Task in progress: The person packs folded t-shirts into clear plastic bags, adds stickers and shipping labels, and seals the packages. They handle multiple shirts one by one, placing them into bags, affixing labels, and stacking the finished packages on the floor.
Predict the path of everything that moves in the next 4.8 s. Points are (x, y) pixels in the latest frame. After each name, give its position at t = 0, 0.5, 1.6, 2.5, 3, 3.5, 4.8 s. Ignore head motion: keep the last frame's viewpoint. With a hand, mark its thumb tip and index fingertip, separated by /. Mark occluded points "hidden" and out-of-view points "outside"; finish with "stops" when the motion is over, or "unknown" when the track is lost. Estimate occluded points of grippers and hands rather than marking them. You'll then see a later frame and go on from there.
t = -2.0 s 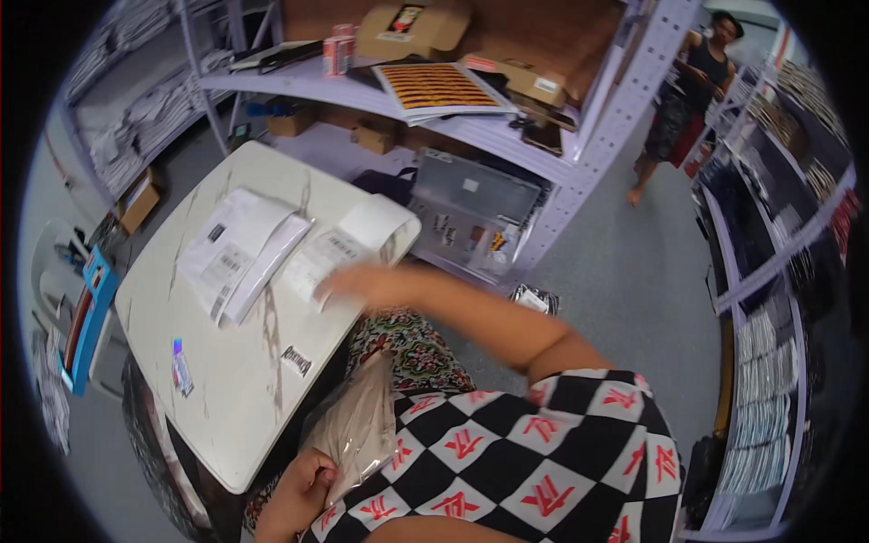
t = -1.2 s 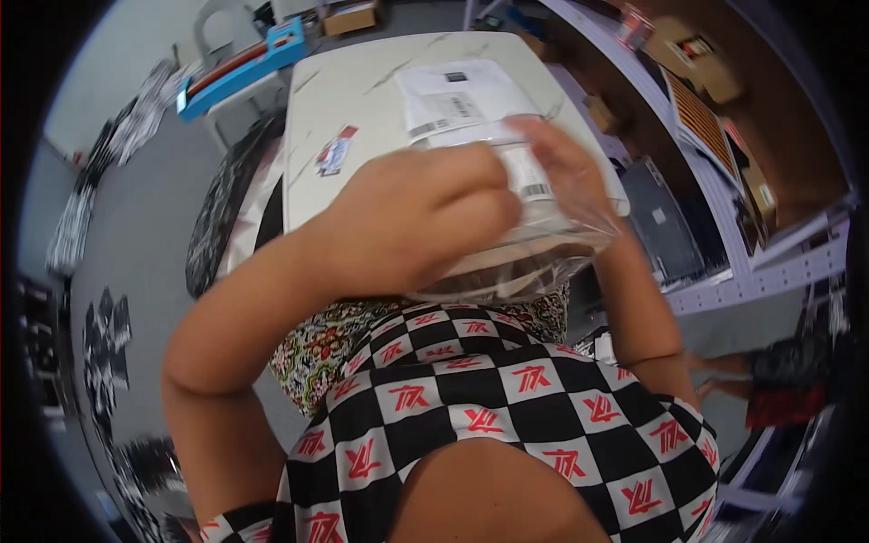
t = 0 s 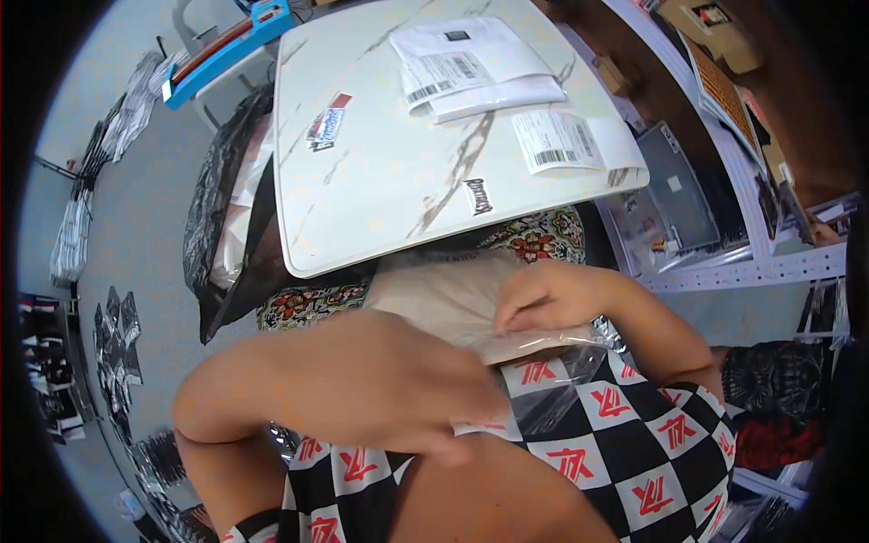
tan t-shirt in clear bag: (448, 301) (484, 287) (458, 295) (476, 286) (382, 212) (414, 186) (378, 176)
white shipping label: (573, 141) (573, 141) (573, 141) (573, 141) (577, 148) (592, 119) (528, 119)
left hand: (421, 447)/(460, 397) (360, 377)/(372, 347) (369, 355)/(358, 308) (403, 330)/(419, 296) (232, 234)/(265, 191) (321, 166)/(312, 152) (466, 175)/(462, 171)
right hand: (518, 328)/(505, 329) (604, 366)/(590, 333) (551, 307)/(538, 281) (564, 276)/(549, 253) (635, 148)/(644, 148) (641, 119)/(680, 97) (578, 119)/(626, 69)

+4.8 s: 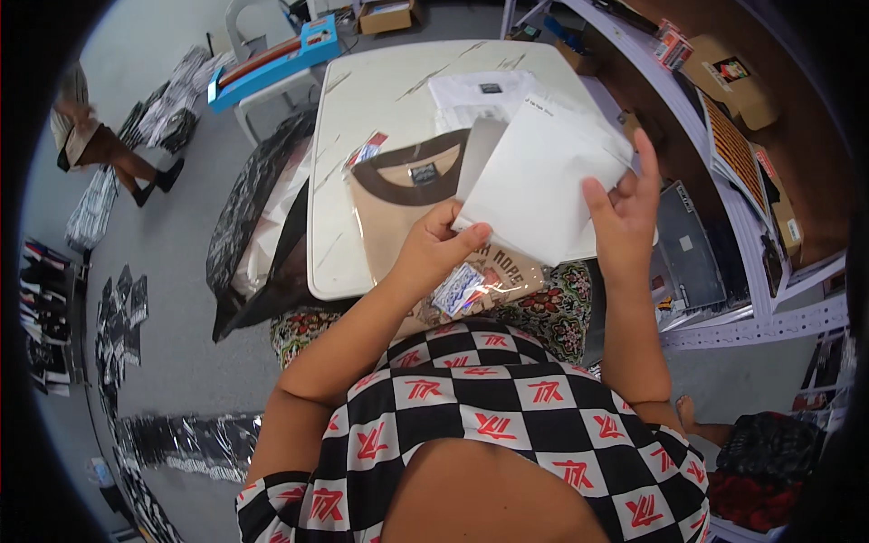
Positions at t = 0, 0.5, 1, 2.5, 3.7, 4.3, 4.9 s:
tan t-shirt in clear bag: (414, 217) (414, 217) (414, 217) (659, 378) (554, 433) stops
white shipping label: (546, 179) (495, 192) (472, 257) (656, 405) (533, 450) hidden hidden
white shipping label: (497, 123) (497, 123) (497, 123) (497, 123) (497, 123) (497, 123) (557, 180)
left hand: (484, 226)/(481, 222) (449, 226)/(454, 212) (436, 241)/(438, 223) (519, 279)/(530, 240) (498, 197)/(507, 177) (461, 186)/(476, 156) (519, 234)/(526, 199)
right hand: (588, 183)/(637, 136) (517, 245)/(506, 216) (488, 260)/(519, 207) (664, 405)/(670, 395) (557, 472)/(566, 472) (612, 311)/(614, 303) (567, 193)/(577, 172)

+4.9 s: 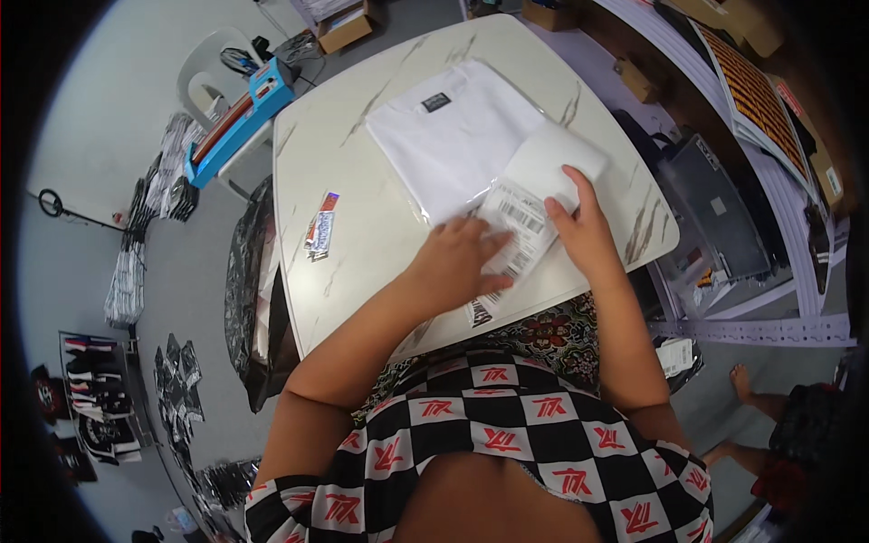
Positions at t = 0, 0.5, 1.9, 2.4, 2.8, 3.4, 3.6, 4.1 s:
white t-shirt in clear bag: (455, 140) (467, 150) (211, 419) (253, 526) (232, 455) (271, 483) (275, 472) (416, 486)
white shipping label: (536, 201) (609, 250) (565, 215) (547, 235) stops
bunch of colorful stickers: (320, 225) (320, 225) (320, 225) (332, 233) (418, 315) (441, 328) (427, 337) (381, 367)
left hand: (503, 277)/(506, 230) (413, 103)/(400, 83) (87, 440)/(63, 421) (147, 521)/(134, 511) (152, 485)/(136, 474) (192, 487)/(170, 475) (196, 476)/(179, 470) (333, 519)/(345, 508)
right hand: (555, 208)/(565, 177) (632, 251)/(622, 235) (571, 170)/(568, 140) (331, 267)/(320, 240) (439, 352)/(403, 323) (460, 332)/(428, 331) (441, 289)/(429, 279) (381, 367)/(369, 355)

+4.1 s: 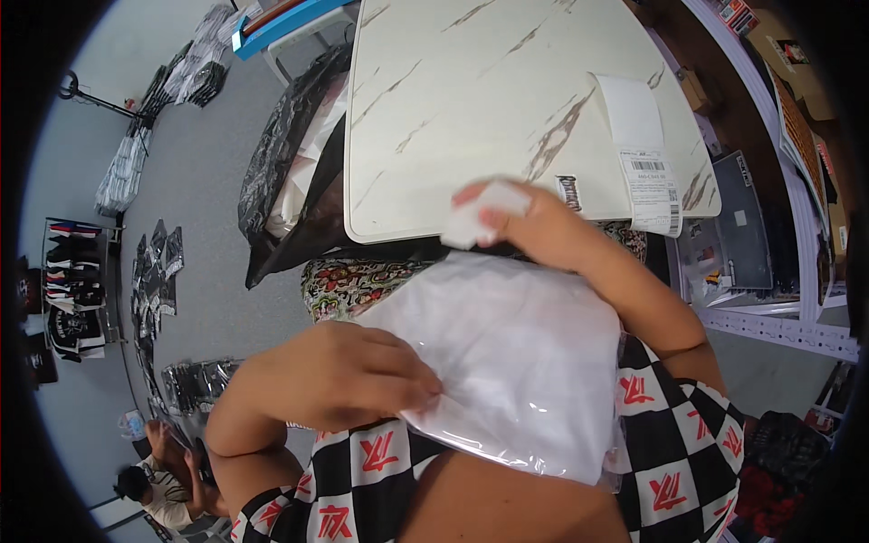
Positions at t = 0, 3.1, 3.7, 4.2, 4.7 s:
white t-shirt in clear bag: (502, 360) (452, 63) (428, 102) (441, 129) (457, 130)
bunch of colorful stickers: (482, 214) (414, 123) hidden hidden hidden
right hand: (483, 214)/(462, 204) outside (552, 142)/(532, 116) (545, 169)/(546, 173) (556, 148)/(540, 141)

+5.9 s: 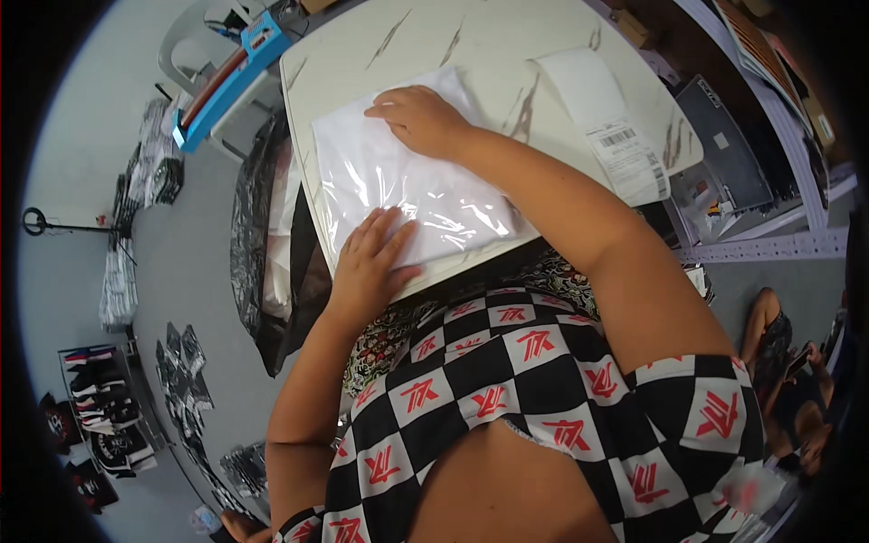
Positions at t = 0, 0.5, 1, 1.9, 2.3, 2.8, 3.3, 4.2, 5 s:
white t-shirt in clear bag: (410, 174) (323, 118) (520, 30) (725, 150) (716, 185) (688, 229) (698, 374) (701, 361) (701, 361)
white shipping label: (608, 126) (614, 134) (696, 194) (751, 295) (724, 256) (683, 309) (690, 379) stops
bunch of colorful stickers: hidden hidden hidden (645, 184) (629, 213) (637, 245) (683, 350) (693, 351) (693, 351)
left hand: (415, 266)/(410, 223) (186, 146)/(181, 128) unknown
right hand: (394, 119)/(372, 113) (636, 142)/(664, 120) (711, 212)/(707, 193) (778, 317)/(780, 305) (749, 262)/(764, 252) (718, 307)/(719, 305) (714, 388)/(711, 390) (633, 382)/(635, 391) (608, 380)/(616, 400)

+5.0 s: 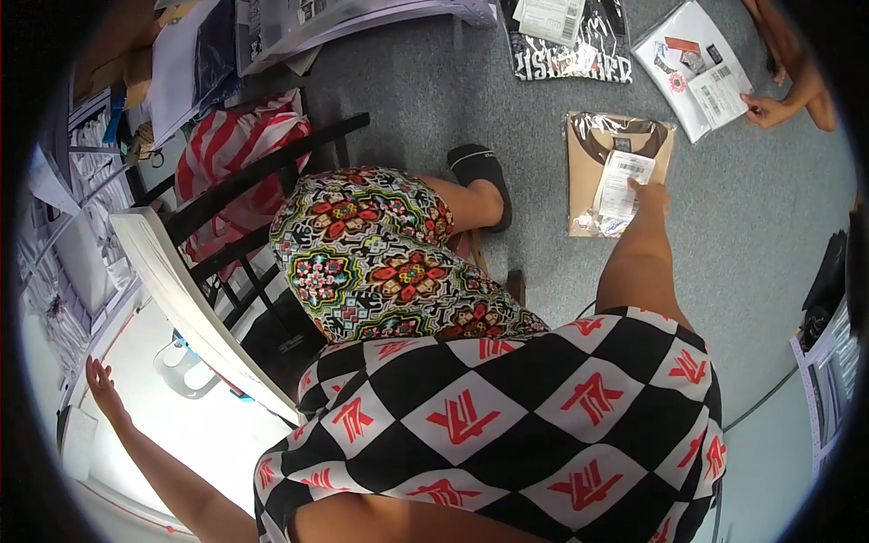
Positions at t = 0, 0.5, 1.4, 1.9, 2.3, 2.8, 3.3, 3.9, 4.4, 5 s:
tan t-shirt in clear bag: (614, 174) (613, 172) (511, 153) (199, 429) (309, 448) outside (328, 482) (335, 465) (327, 447) (344, 473)
white shipping label: (623, 185) (627, 182) (545, 179) outside (106, 491) (170, 281) (167, 300) stops
left hand: (96, 364)/(91, 355) (127, 377)/(120, 369) (163, 375)/(150, 362) (240, 466)/(217, 410) (277, 522)/(270, 499) (349, 510)/(341, 508) (338, 507)/(331, 489) (340, 459)/(333, 462) (330, 453)/(325, 457) (328, 490)/(323, 493)
right hand: (629, 183)/(664, 188) (631, 178)/(665, 179) (566, 163)/(560, 143) (271, 494)/(208, 482) (83, 410)/(52, 342) (160, 238)/(128, 219) (297, 373)/(269, 365) (323, 417)/(321, 417) (574, 80)/(579, 37) (320, 393)/(311, 390)

